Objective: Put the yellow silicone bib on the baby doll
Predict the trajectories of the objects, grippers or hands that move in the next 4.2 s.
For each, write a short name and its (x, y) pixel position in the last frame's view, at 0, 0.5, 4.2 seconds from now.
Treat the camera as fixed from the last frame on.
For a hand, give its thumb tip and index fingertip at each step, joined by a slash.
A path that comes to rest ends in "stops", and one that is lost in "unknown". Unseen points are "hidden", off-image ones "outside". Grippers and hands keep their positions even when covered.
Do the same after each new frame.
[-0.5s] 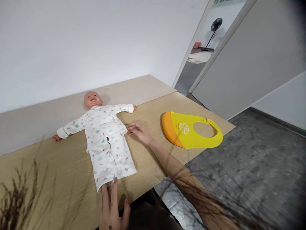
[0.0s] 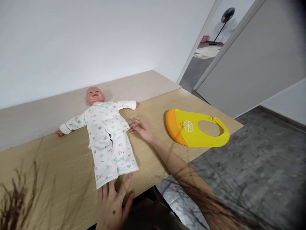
yellow silicone bib: (193, 128) (193, 128) (112, 117)
baby doll in white pajamas: (108, 129) (107, 129) (109, 135)
left hand: (126, 189)/(130, 174) (121, 189)/(124, 174) unknown
right hand: (132, 126)/(133, 120) (132, 126)/(132, 120) (109, 64)/(86, 53)

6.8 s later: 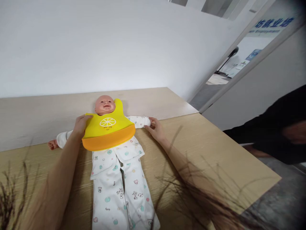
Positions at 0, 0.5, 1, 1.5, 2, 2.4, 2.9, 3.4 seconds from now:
yellow silicone bib: (108, 125) (109, 126) (109, 127) (109, 128) (110, 130) (110, 130) (110, 131) (111, 133)

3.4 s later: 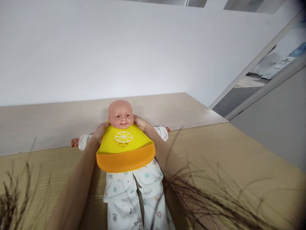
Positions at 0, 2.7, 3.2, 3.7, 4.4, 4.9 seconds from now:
left hand: (112, 124)/(116, 122) (108, 117)/(106, 116) (109, 118)/(106, 117) (112, 119)/(110, 118) (114, 121)/(110, 126) (110, 120)/(107, 124)

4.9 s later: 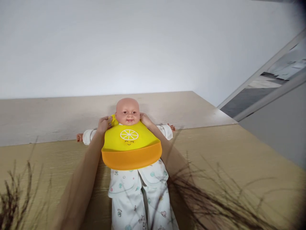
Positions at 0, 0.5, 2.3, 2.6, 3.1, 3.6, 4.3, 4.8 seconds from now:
left hand: (114, 117)/(111, 120) (112, 116)/(111, 119) (114, 116)/(115, 118) (115, 118)/(115, 119) (118, 122)/(116, 123) (118, 124)/(111, 127) (115, 117)/(112, 121) (113, 117)/(112, 118)

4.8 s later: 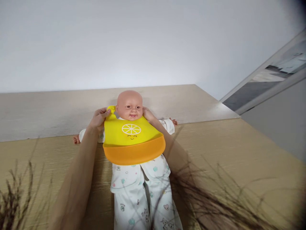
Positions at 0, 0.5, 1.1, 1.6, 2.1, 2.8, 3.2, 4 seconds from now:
yellow silicone bib: (132, 134) (132, 134) (131, 135) (130, 134) (129, 132) (129, 131) (128, 128) (132, 136)
left hand: (113, 111)/(112, 112) (114, 110)/(112, 111) (119, 116)/(118, 110) (118, 110)/(117, 107) (116, 108)/(116, 111) (116, 112)/(117, 111) (114, 112)/(113, 113) (107, 184)/(106, 170)
right hand: (136, 109)/(132, 108) (136, 110)/(133, 108) (136, 109)/(132, 107) (138, 105)/(134, 104) (137, 108)/(135, 109) (137, 110)/(136, 111) (143, 111)/(142, 111) (175, 171)/(171, 166)

